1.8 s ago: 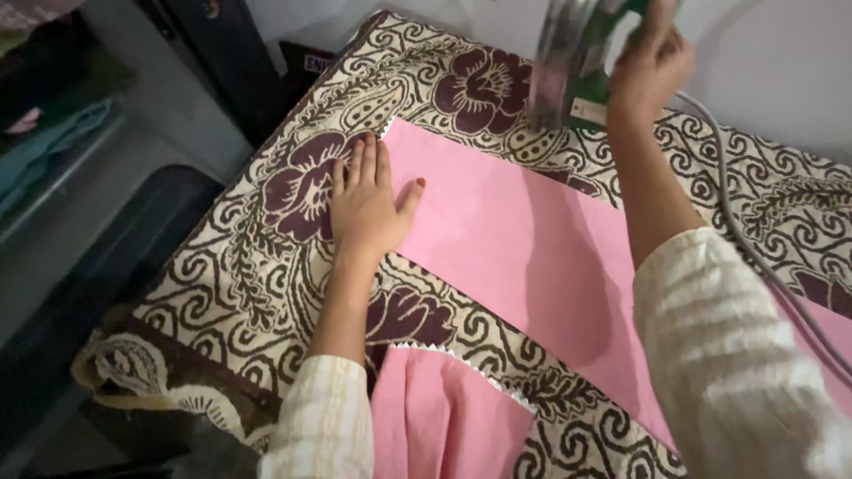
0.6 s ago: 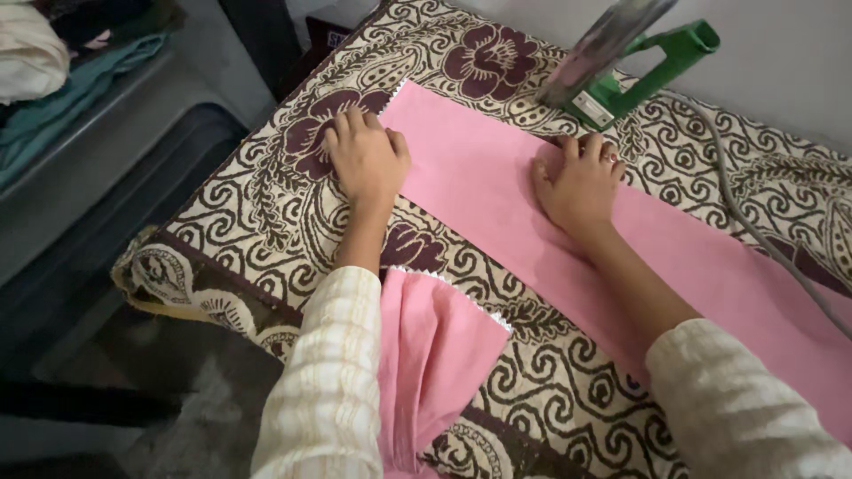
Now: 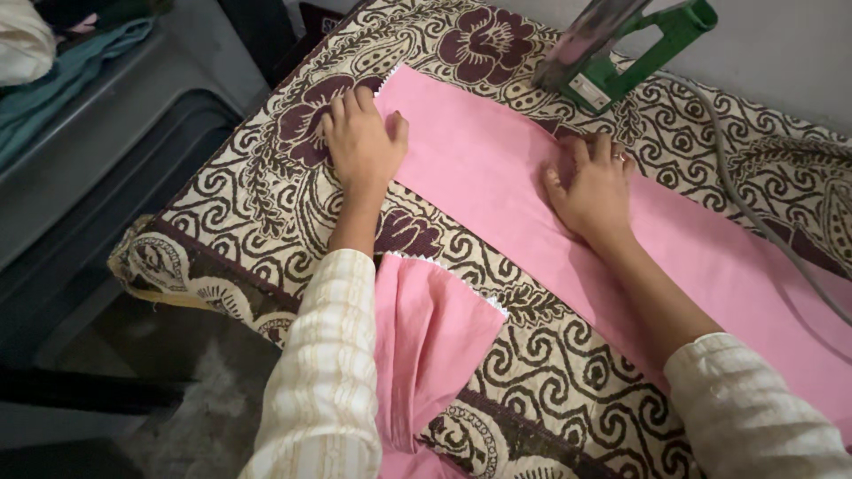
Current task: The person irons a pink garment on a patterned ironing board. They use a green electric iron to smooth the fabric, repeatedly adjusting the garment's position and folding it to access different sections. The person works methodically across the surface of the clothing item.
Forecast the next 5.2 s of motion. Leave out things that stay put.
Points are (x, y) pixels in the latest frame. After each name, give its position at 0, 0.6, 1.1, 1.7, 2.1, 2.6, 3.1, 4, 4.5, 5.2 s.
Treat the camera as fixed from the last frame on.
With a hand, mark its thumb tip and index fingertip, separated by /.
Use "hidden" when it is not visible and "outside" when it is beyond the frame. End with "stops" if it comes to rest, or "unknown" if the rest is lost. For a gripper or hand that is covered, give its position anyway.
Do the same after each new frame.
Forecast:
pink trousers: (632, 266) (638, 287) (695, 356) (740, 354) (767, 366) (760, 386) (754, 328) (717, 363) (729, 383) (652, 314)
left hand: (397, 115)/(368, 102) (408, 132)/(391, 126) (533, 232)/(534, 186) (501, 180)/(465, 150) (426, 130)/(422, 132) (374, 150)/(330, 127) (319, 62)/(323, 56) (471, 153)/(444, 135) (467, 157)/(422, 147) (304, 37)/(290, 19)
right hand: (545, 170)/(565, 141) (547, 181)/(556, 157) (640, 233)/(659, 194) (767, 244)/(774, 231) (735, 189)/(755, 175) (679, 263)/(677, 223) (680, 406)/(688, 362) (735, 395)/(746, 378) outside outside

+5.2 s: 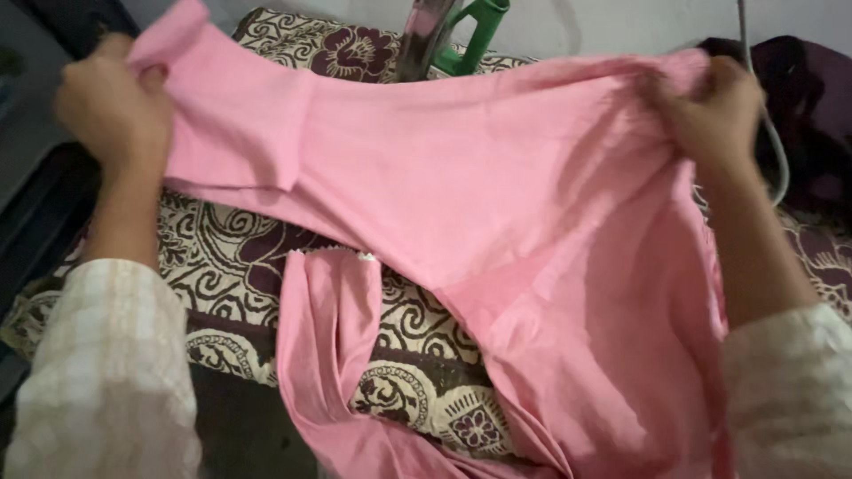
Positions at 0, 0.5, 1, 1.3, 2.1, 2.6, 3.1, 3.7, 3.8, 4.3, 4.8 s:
pink trousers: (513, 259) (498, 262) (492, 259) (497, 264) (384, 225) (400, 222) (398, 224) (398, 229) (394, 229) (393, 253) (407, 265)
left hand: (153, 75)/(134, 59) (194, 148)/(168, 152) (333, 153)/(285, 173) (340, 152)/(332, 130) (173, 185)/(136, 167) (337, 307)/(315, 251) outside/(416, 464) outside outside (361, 454)/(351, 455) (353, 396)/(372, 397)
right hand: (651, 82)/(688, 97) (597, 138)/(610, 141) (599, 140)/(611, 160) (591, 156)/(599, 144) (418, 105)/(405, 54) (552, 173)/(586, 156) (558, 173)/(583, 156) (565, 175)/(600, 169) (559, 191)/(595, 191) (524, 294)/(508, 274) (562, 458)/(529, 448)

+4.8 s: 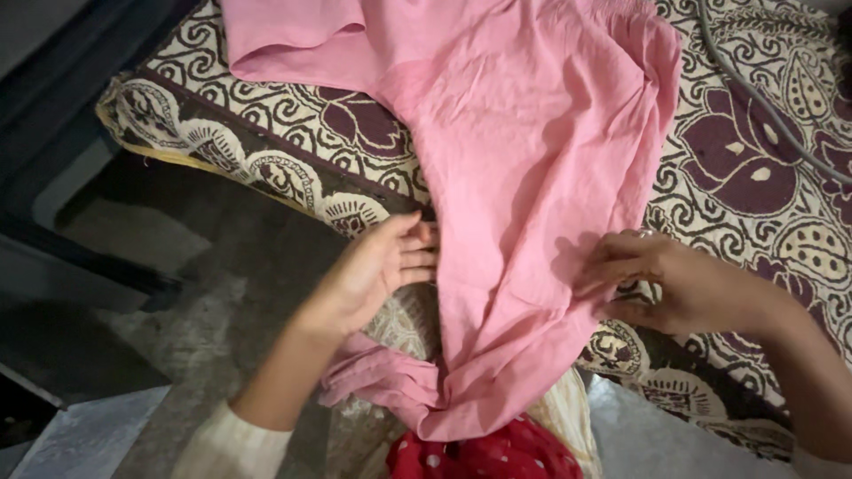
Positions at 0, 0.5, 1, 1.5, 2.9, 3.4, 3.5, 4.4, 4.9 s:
left hand: (415, 223)/(431, 231) (452, 294)/(465, 294) (417, 286)/(421, 275) (395, 296)/(399, 284) (401, 250)/(374, 239) (410, 184)/(402, 168) (399, 179)/(400, 165) (408, 197)/(405, 173) (490, 170)/(469, 111)
right hand: (602, 313)/(571, 300) (572, 321)/(552, 309) (621, 304)/(605, 295) (658, 313)/(637, 301) (619, 199)/(648, 202) (655, 170)/(647, 186) (654, 171)/(645, 183) (630, 179)/(641, 171) (650, 171)/(655, 162)

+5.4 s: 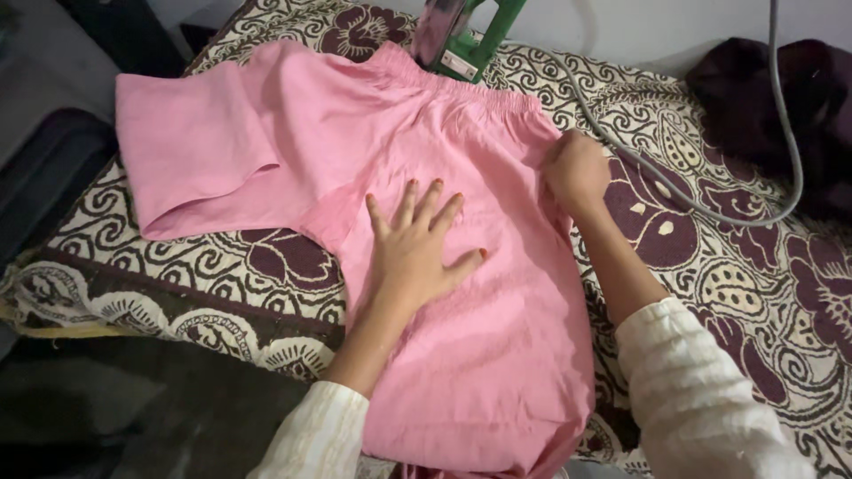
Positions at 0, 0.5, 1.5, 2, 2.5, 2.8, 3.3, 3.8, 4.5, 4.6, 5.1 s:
green electric iron: (459, 33) (459, 33) (459, 33) (462, 1) (481, 9) (480, 151) (477, 209) (449, 235) (378, 152) (367, 154) (366, 214)
pink trousers: (413, 206) (408, 205) (395, 198) (380, 181) (391, 191) (357, 185) stops
left hand: (478, 255)/(456, 196) (485, 265)/(453, 193) (491, 207)/(479, 147) (482, 178)/(472, 146) (421, 147)/(417, 114) (300, 88)/(345, 74) (250, 103)/(321, 76) (234, 115)/(302, 79) (424, 327)/(415, 313) (423, 330)/(414, 324) (257, 274)/(309, 269)
right hand: (556, 146)/(565, 146) (563, 136)/(598, 135) (534, 86)/(558, 87) (492, 0)/(488, 2) outside (482, 131)/(496, 93) (475, 189)/(500, 169) (446, 252)/(467, 211) (341, 109)/(403, 115) (316, 117)/(381, 113) (324, 194)/(387, 179)

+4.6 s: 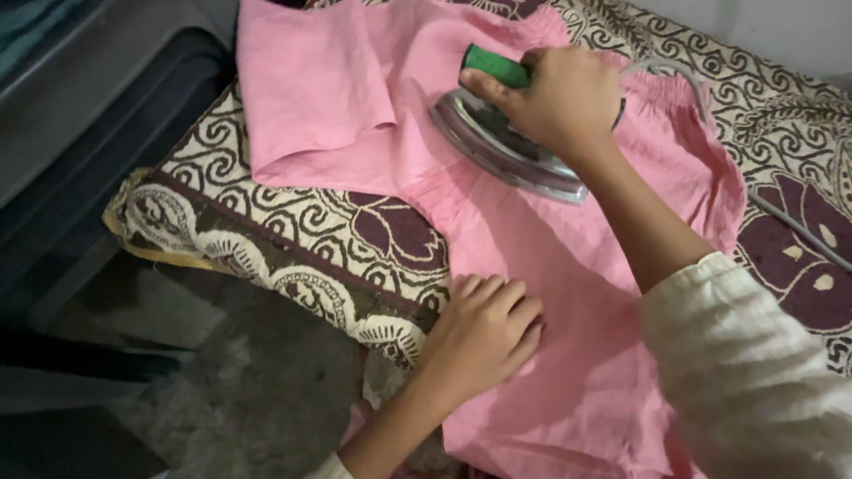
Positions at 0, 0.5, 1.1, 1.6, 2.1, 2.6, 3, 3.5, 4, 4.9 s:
green electric iron: (516, 130) (511, 196) (487, 135) (499, 210) (462, 157) (474, 176) (487, 193) (485, 178) (532, 218) (518, 216)
left hand: (540, 328)/(530, 319) (403, 242)/(441, 243) (358, 114)/(362, 98) (314, 111)/(356, 108) (325, 107)/(326, 100) (356, 143)/(340, 104) (366, 130)/(354, 95) (372, 130)/(361, 96) (366, 129)/(345, 91) (396, 144)/(353, 98)
right hand: (466, 81)/(529, 85) (464, 167)/(525, 160) (437, 74)/(503, 85) (449, 180)/(512, 163) (403, 101)/(464, 122) (411, 102)/(468, 130) (432, 111)/(487, 140) (426, 118)/(479, 133) (482, 165)/(530, 174) (482, 205)/(514, 174)

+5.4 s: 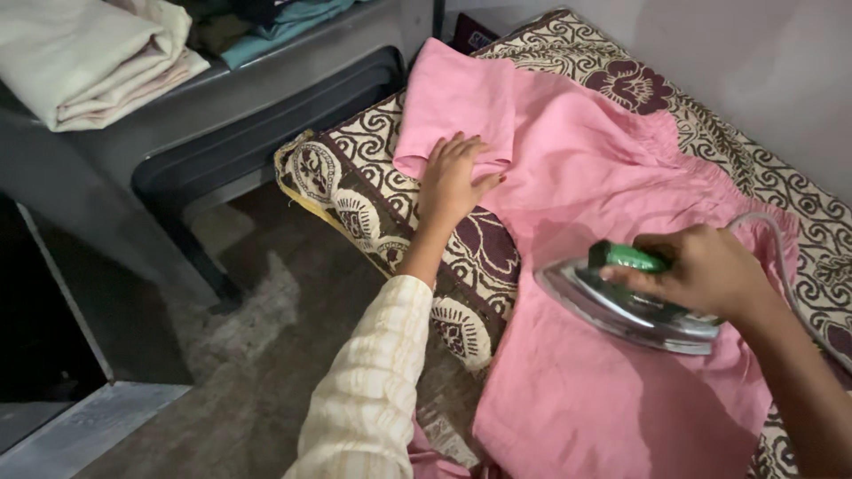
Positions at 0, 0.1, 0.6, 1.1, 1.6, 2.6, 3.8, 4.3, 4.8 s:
green electric iron: (628, 299) (620, 283) (587, 218) (638, 295) (726, 267) (703, 295) (762, 315) (783, 277) (737, 257)
pink trousers: (586, 226) (586, 226) (586, 226) (586, 226) (586, 226) (668, 217) (623, 256) stops
left hand: (501, 177)/(486, 146) (493, 171)/(485, 143) (462, 135)/(465, 118) (512, 168)/(510, 138) (602, 221)/(595, 181) (722, 186)/(748, 162) (674, 206)/(692, 184) (670, 227)/(676, 181) (661, 171)/(660, 135)
right hand: (610, 286)/(631, 261) (600, 258)/(621, 241) (560, 157)/(604, 183) (605, 251)/(647, 257) (720, 192)/(754, 240) (707, 238)/(737, 263) (794, 240)/(826, 277) (778, 213)/(803, 231) (731, 201)/(760, 211)

